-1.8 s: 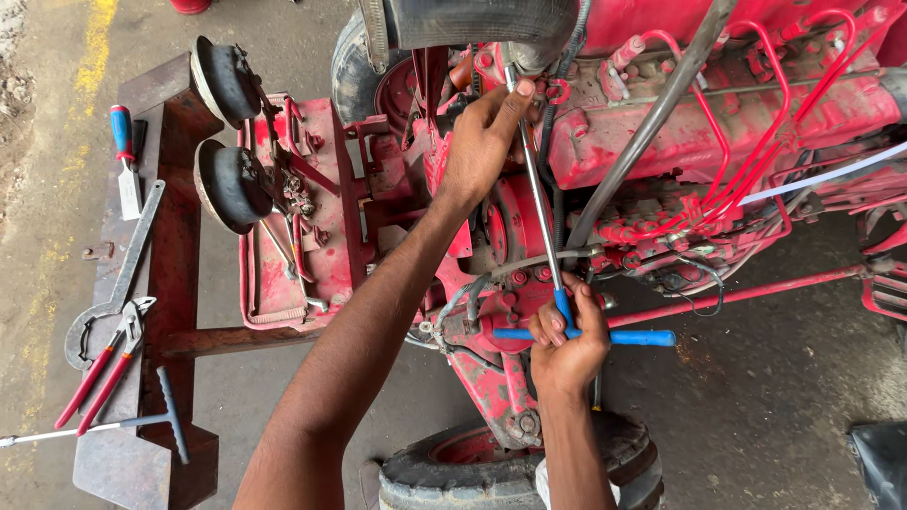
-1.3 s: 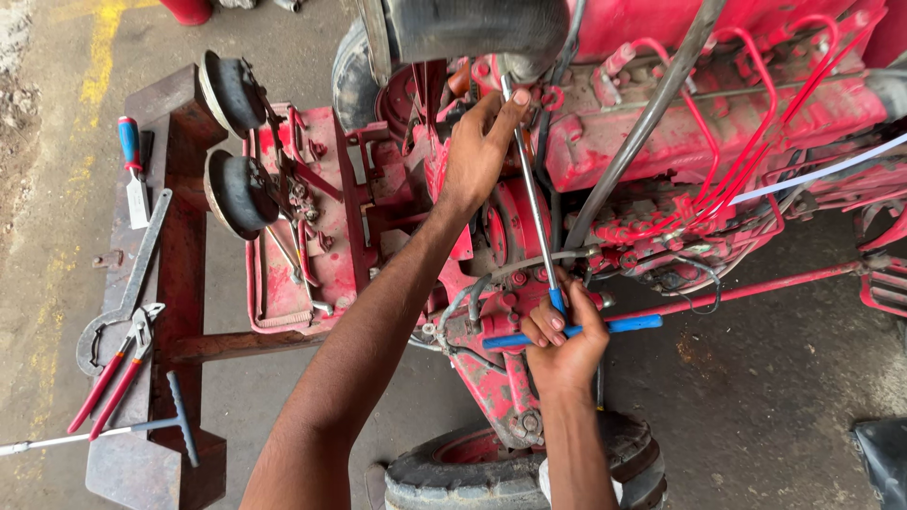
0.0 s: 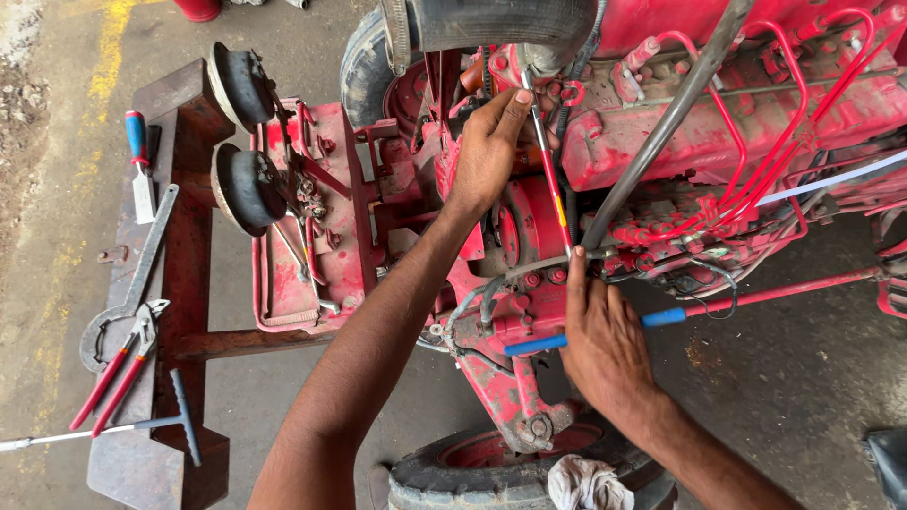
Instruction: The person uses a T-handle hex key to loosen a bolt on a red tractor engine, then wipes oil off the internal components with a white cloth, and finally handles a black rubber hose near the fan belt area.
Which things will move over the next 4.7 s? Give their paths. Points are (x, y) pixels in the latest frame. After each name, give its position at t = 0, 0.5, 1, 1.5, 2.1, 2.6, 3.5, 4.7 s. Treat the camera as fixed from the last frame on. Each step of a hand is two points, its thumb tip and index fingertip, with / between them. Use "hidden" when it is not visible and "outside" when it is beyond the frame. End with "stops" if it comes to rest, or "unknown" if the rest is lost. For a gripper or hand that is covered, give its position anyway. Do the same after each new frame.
blue T-handle socket wrench: (567, 241) (555, 240) (543, 240) (536, 244) (552, 249) (548, 248) stops
left hand: (522, 91)/(548, 109) (512, 83)/(538, 102) (534, 94)/(534, 124) (529, 102)/(536, 131) (521, 94)/(545, 116) (518, 89)/(544, 111) (531, 96)/(543, 128) (544, 115)/(539, 139)
right hand: (583, 328)/(586, 247) (562, 336)/(571, 250) (535, 339)/(558, 240) (566, 325)/(543, 314) (575, 321)/(566, 303) (572, 321)/(569, 301) (572, 306)/(555, 302) (545, 306)/(548, 292)

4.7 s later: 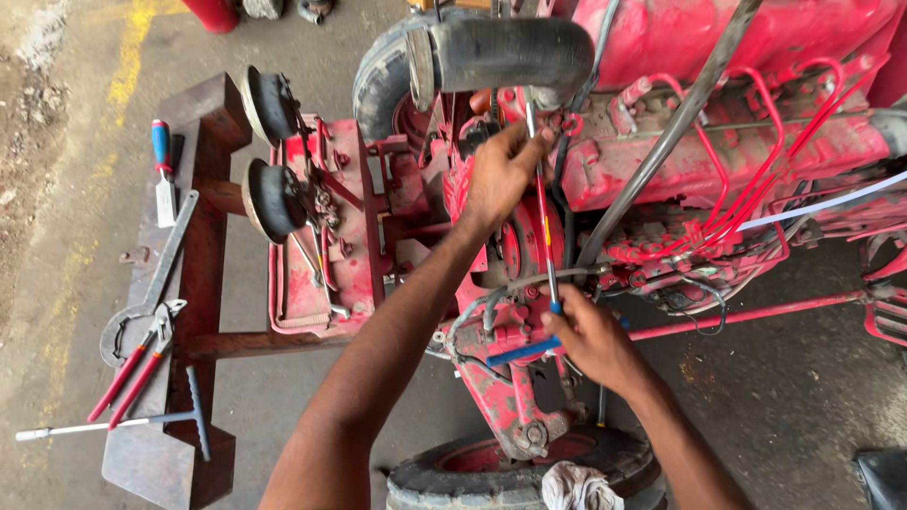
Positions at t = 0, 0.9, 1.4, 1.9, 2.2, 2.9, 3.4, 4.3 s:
blue T-handle socket wrench: (548, 258) (562, 263) (562, 265) (564, 271) (568, 289) (576, 269) (560, 273) (544, 265)
left hand: (548, 132)/(543, 155) (544, 116)/(563, 136) (555, 122)/(552, 149) (546, 138)/(541, 163) (558, 171)/(541, 196) (545, 141)/(530, 164) (539, 133)/(532, 165) (529, 142)/(531, 161)
right hand: (550, 314)/(552, 300) (567, 367)/(574, 343) (570, 371)/(561, 344) (591, 382)/(572, 354) (595, 407)/(567, 373) (601, 324)/(579, 309) (589, 322)/(559, 322) (569, 320)/(542, 306)

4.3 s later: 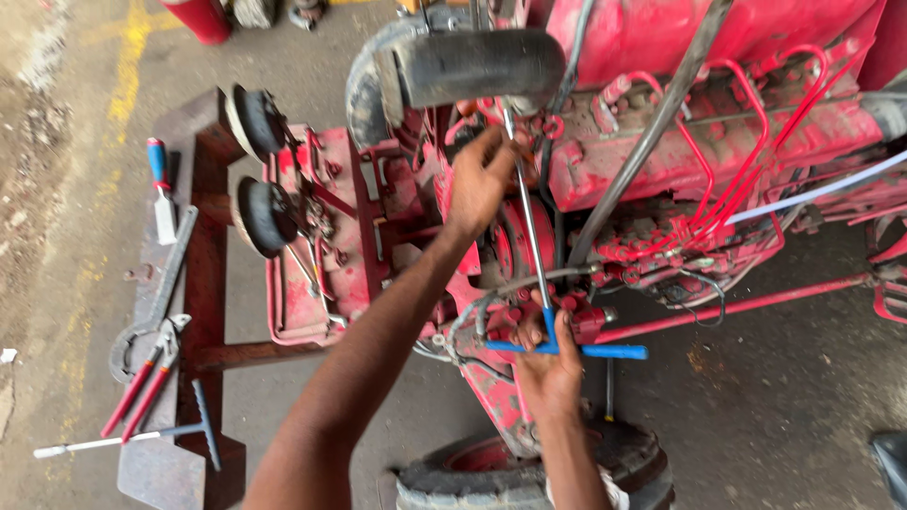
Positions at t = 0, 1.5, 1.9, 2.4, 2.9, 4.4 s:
blue T-handle socket wrench: (539, 262) (543, 273) (543, 272) (540, 277) (537, 278) (535, 365)
left hand: (518, 137)/(523, 156) (525, 142)/(517, 169) (524, 142)/(517, 172) (514, 143)/(524, 164) (506, 151)/(516, 143) outside
right hand: (566, 316)/(539, 302) (565, 333)/(545, 312) (561, 329)/(547, 320) (570, 326)/(553, 353) (564, 321)/(555, 349) (558, 430)/(549, 408)

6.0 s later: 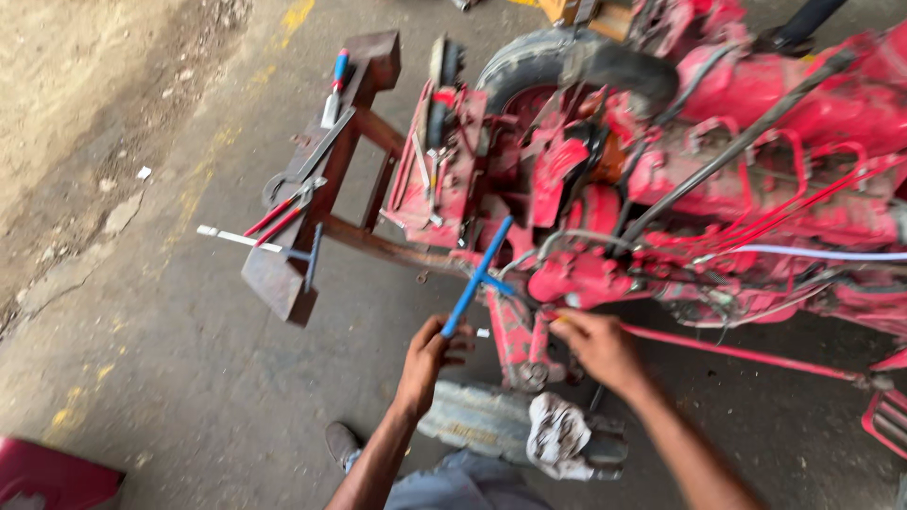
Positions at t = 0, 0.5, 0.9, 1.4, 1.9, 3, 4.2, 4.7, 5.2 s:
blue T-handle socket wrench: (522, 299) (367, 325) (355, 319) (347, 302) (554, 378) (559, 357) hidden hidden hidden
stained white cloth: (558, 435) (558, 435) (558, 435) (558, 435) (558, 435) (428, 284) (451, 163) (443, 158) (452, 158)
left hand: (450, 329)/(463, 319) (364, 328)/(372, 318) (346, 310)/(349, 310) (352, 329)/(365, 320) (441, 339)/(447, 331) (410, 277)/(417, 278) (435, 176)/(446, 159) stops
right hand: (557, 328)/(558, 314) (388, 345)/(385, 356) (377, 350)/(376, 354) (359, 342)/(356, 343) (541, 379)/(537, 377) (528, 358)/(556, 365) (541, 183)/(545, 167) unknown

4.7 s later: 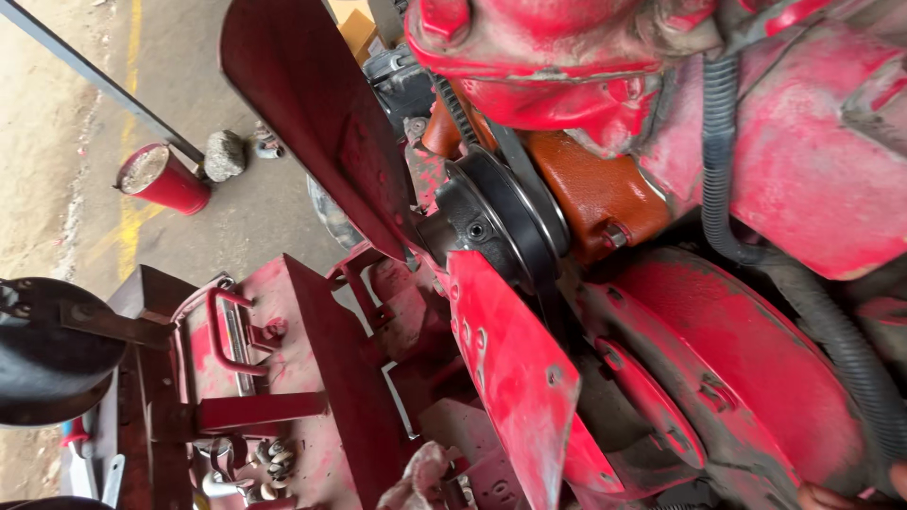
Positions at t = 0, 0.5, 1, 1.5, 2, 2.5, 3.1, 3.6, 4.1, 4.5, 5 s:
stained white cloth: (422, 479) (452, 484) outside (459, 439) (430, 416) (432, 449) hidden outside outside outside outside
left hand: (425, 507)/(438, 453) (434, 494)/(442, 448) (448, 396)/(440, 383) (419, 328)/(424, 313) (393, 260)/(401, 252) (405, 299)/(411, 294) outside/(531, 486) (552, 448)/(544, 440) (543, 394)/(538, 359) (551, 378)/(542, 350) (537, 363)/(531, 342)

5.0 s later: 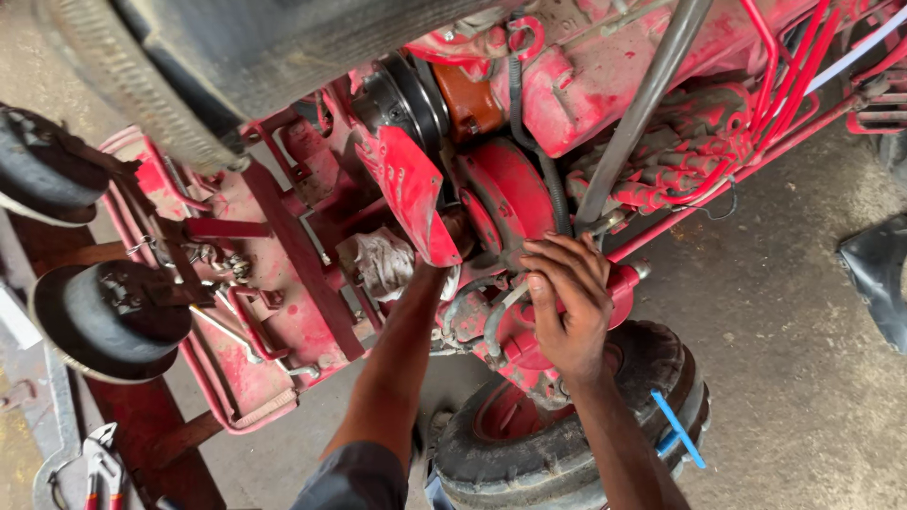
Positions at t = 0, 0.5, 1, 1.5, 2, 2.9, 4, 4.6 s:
stained white cloth: (385, 265) (385, 266) (393, 269) (453, 408) (490, 365) (495, 329) (451, 280) (434, 285)
left hand: (461, 209)/(455, 193) (457, 217)/(457, 206) (430, 249)/(439, 241) (452, 441)/(476, 414) (445, 407)/(438, 357) (404, 347)/(417, 331) (399, 339)/(407, 317) (402, 328)/(419, 312)
right hand: (536, 273)/(525, 261) (537, 268)/(526, 256) (542, 268)/(531, 256) (567, 409)/(564, 390) (520, 324)/(531, 316) (459, 263)/(455, 258) (428, 245)/(448, 230) (426, 253)/(407, 239)

